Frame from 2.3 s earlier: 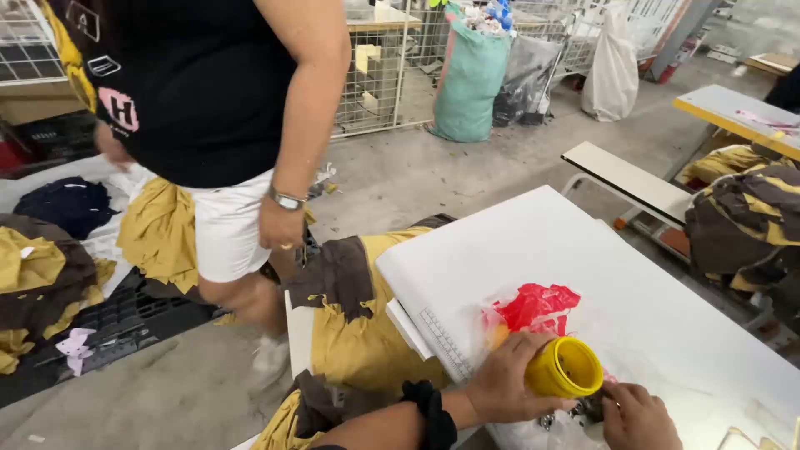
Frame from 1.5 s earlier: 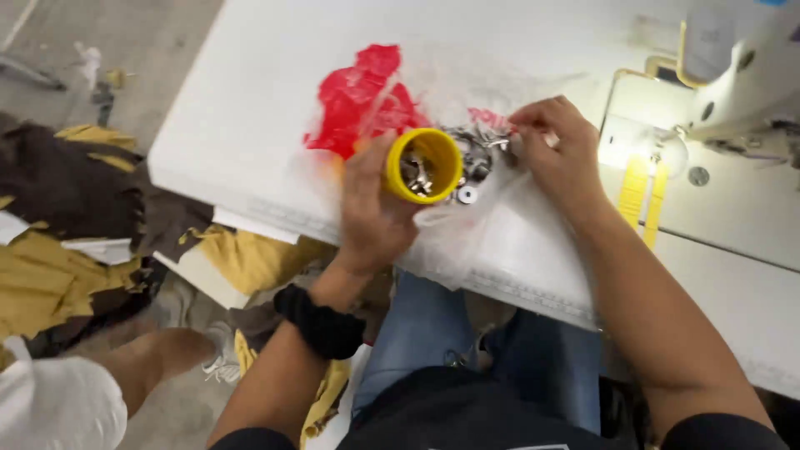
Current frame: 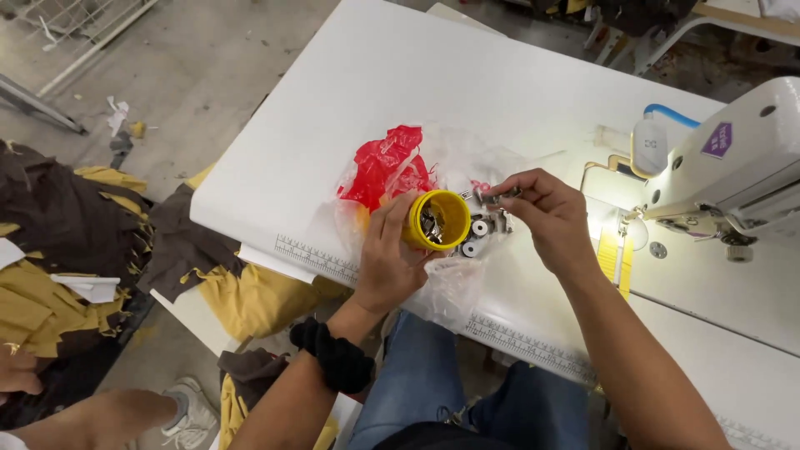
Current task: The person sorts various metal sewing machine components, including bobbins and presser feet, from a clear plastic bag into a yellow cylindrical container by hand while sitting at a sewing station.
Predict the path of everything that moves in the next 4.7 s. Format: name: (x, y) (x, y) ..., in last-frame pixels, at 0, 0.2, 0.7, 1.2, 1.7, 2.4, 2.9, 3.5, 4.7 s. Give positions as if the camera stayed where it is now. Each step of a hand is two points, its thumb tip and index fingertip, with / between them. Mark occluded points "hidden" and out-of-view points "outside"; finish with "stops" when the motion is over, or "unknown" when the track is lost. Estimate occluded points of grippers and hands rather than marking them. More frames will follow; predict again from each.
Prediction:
yellow cylindrical container: (436, 221) (437, 224) (434, 224) (439, 229) (434, 226) (446, 240) (435, 232) (426, 223) (433, 234)
dark metal presser foot: (498, 196) (493, 210) (484, 213) (488, 222) (454, 212) (459, 226) hidden hidden hidden
left hand: (447, 249)/(414, 197) (448, 251)/(416, 198) (445, 250)/(412, 198) (448, 259)/(414, 203) (456, 262)/(416, 200) (453, 269)/(429, 208) (447, 265)/(418, 205) (442, 257)/(400, 199) (454, 265)/(423, 206)
right hand: (498, 200)/(498, 186) (485, 215)/(484, 207) (488, 220)/(477, 192) (494, 228)/(482, 197) (446, 222)/(456, 204) (457, 227)/(461, 214) (526, 188)/(522, 183) (494, 229)/(489, 218) (453, 228)/(440, 226)

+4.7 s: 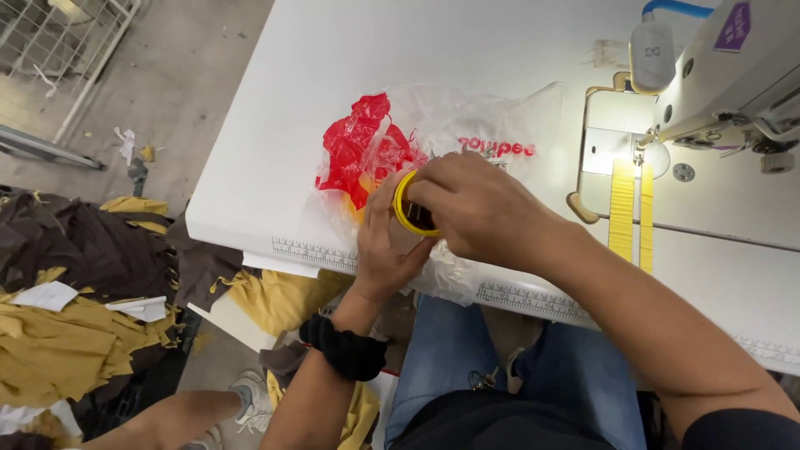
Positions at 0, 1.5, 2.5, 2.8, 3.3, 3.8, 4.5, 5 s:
yellow cylindrical container: (415, 205) (417, 204) (427, 221) (433, 242) (413, 207) (424, 213) (439, 222) (441, 220)
long metal presser foot: hidden hidden (488, 170) (502, 163) (526, 145) hidden hidden hidden
left hand: (444, 233)/(399, 178) (436, 234)/(385, 178) (447, 245)/(398, 188) (452, 259)/(409, 209) (433, 227)/(380, 180) (440, 229)/(412, 188) (449, 241)/(418, 193) (453, 241)/(420, 192)
right hand: (430, 196)/(416, 197) (466, 164)/(470, 160) (502, 181)/(488, 171) (510, 170)/(497, 115) (530, 162)/(524, 142) (451, 221)/(433, 217) (477, 234)/(458, 209) (467, 222)/(464, 202)

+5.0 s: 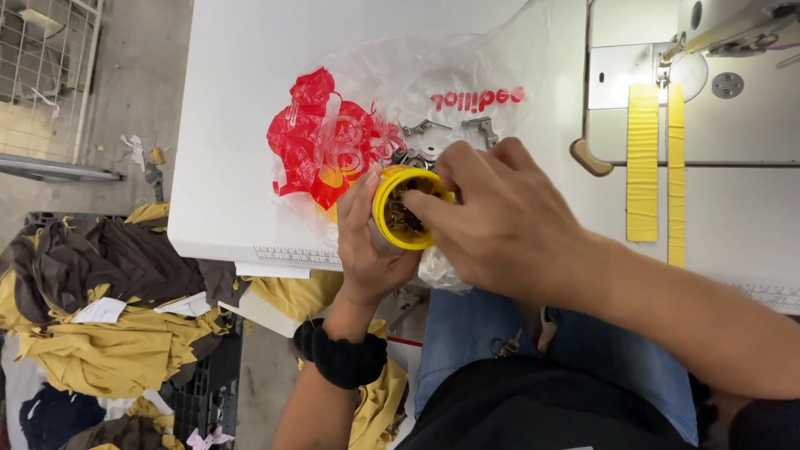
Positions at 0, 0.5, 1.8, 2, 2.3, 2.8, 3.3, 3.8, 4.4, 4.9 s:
yellow cylindrical container: (405, 209) (385, 198) (397, 199) (397, 198) (409, 193) (397, 194) (396, 200) (407, 198) (356, 190) (384, 191)
long metal presser foot: hidden hidden (537, 41) (525, 43) (437, 190) hidden hidden hidden hidden hidden
small thin metal part: (420, 126) (420, 126) (420, 126) (420, 126) (420, 126) (420, 126) (420, 126) (420, 126) (420, 126) (418, 104)
left hand: (426, 228)/(372, 184) (415, 215)/(365, 172) (421, 225)/(359, 173) (421, 222)/(358, 173) (421, 216)/(366, 171) (419, 219)/(355, 172) (422, 222)/(367, 175) (422, 223)/(365, 175) (392, 224)/(324, 170) (408, 218)/(341, 172)
right hand: (425, 215)/(418, 191) (385, 198)/(407, 195) (561, 44)/(542, 64) (551, 45)/(554, 64) (459, 195)/(451, 176) (399, 187)/(376, 178) (423, 201)/(435, 187) (418, 121)/(416, 115) (441, 127)/(434, 124) (426, 112)/(429, 112)

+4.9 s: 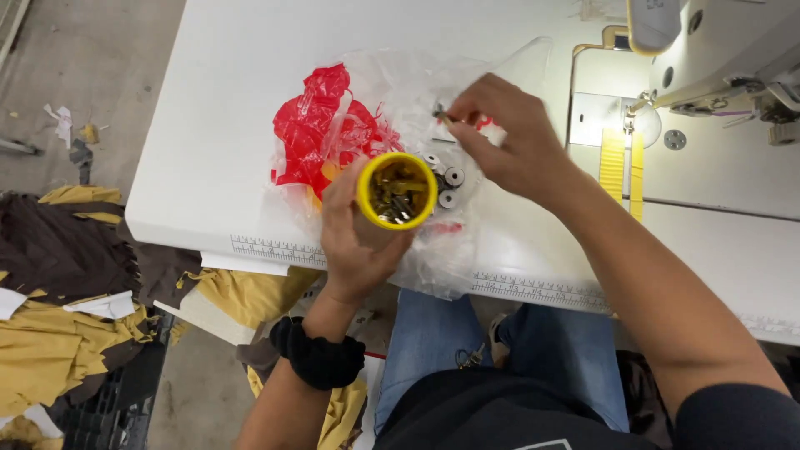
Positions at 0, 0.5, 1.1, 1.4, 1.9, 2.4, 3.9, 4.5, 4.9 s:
yellow cylindrical container: (396, 194) (384, 194) (402, 199) (402, 201) (404, 197) (359, 183) (351, 188) (351, 196) (341, 208)
wide silver presser foot: hidden hidden (485, 145) (507, 167) (426, 190) (361, 184) (355, 187) hidden hidden
angled metal presser foot: hidden hidden hidden hidden hidden hidden (436, 117) (547, 75) (546, 77)
left hand: (415, 223)/(357, 169) (409, 232)/(363, 174) (419, 222)/(362, 170) (420, 222)/(364, 172) (422, 222)/(366, 169) (388, 213)/(337, 168) (385, 217)/(316, 171) (384, 225)/(317, 182) (375, 235)/(305, 195)
right hand: (448, 124)/(450, 124) (457, 141)/(453, 128) (487, 146)/(480, 139) (508, 157)/(492, 156) (434, 195)/(425, 179) (483, 97)/(471, 91) (441, 119)/(441, 112) (554, 82)/(555, 66) (555, 94)/(541, 71)

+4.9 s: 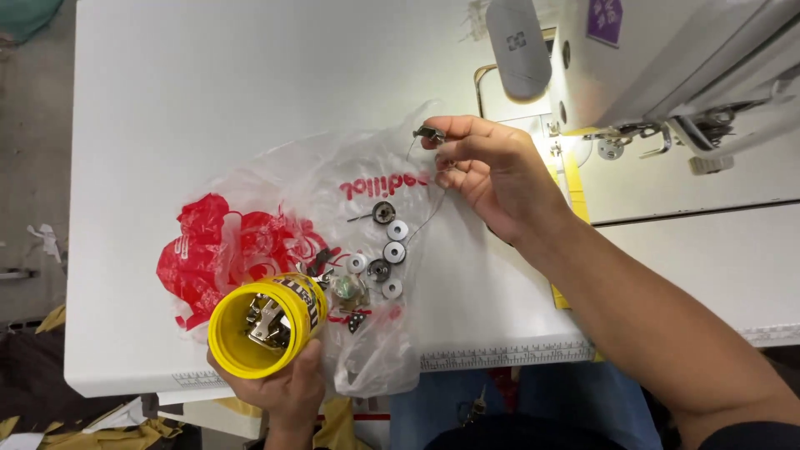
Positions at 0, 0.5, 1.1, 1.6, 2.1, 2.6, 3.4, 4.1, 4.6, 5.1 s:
yellow cylindrical container: (265, 326) (270, 331) (275, 332) (304, 311) (282, 326) (254, 321) (273, 313) (340, 293) stops
angled metal presser foot: (431, 136) (429, 153) (423, 161) (396, 199) (330, 258) (264, 318) (283, 312) (352, 291) stops
narrow metal presser foot: hidden hidden hidden hidden hidden hidden (342, 193) (441, 130) (420, 148) (405, 172)
left hand: (311, 343)/(221, 327) (315, 347)/(226, 329) (322, 345)/(232, 323) (337, 333)/(252, 303) (335, 336)/(248, 307) (303, 343)/(216, 308) (319, 335)/(230, 302) (371, 319)/(312, 271) (370, 321)/(305, 272) (369, 312)/(292, 270)
right hand: (444, 156)/(427, 128) (437, 176)/(428, 129) (433, 184)/(417, 138) (405, 207)/(371, 183) (268, 314)/(263, 295) (346, 171)/(368, 194) (361, 198)/(365, 195) (459, 146)/(450, 141) (446, 148)/(439, 140) (427, 171)/(424, 157)

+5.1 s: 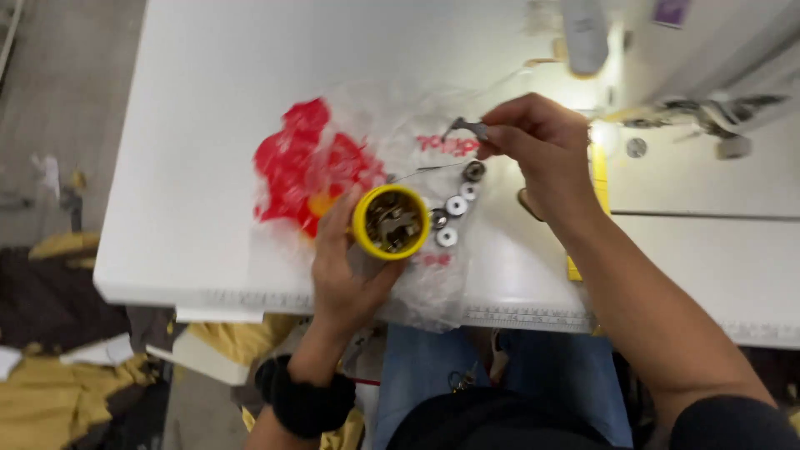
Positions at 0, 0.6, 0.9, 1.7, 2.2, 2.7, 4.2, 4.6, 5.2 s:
yellow cylindrical container: (390, 225) (377, 221) (337, 221) (341, 225) (358, 223) (348, 225) (360, 220) (349, 222) (357, 222)
angled metal presser foot: (398, 224) (386, 223) (350, 219) (353, 221) (369, 219) hidden hidden hidden hidden
small metal presser foot: hidden hidden (392, 200) (408, 141) (471, 121) (473, 137) (497, 187) (495, 168) (493, 143)
left hand: (411, 248)/(352, 196) (404, 256)/(353, 200) (378, 249)/(300, 202) (378, 253)/(316, 206) (390, 252)/(328, 201) (381, 251)/(321, 203) (397, 252)/(336, 202) (391, 252)/(337, 200) (391, 244)/(332, 206)
right hand: (487, 131)/(487, 119) (378, 194)/(382, 176) (403, 192)/(394, 192) (415, 142)/(399, 141) (479, 119)/(472, 114) (462, 160)/(461, 133) (502, 204)/(470, 206) outside/(445, 444) (487, 147)/(471, 141)

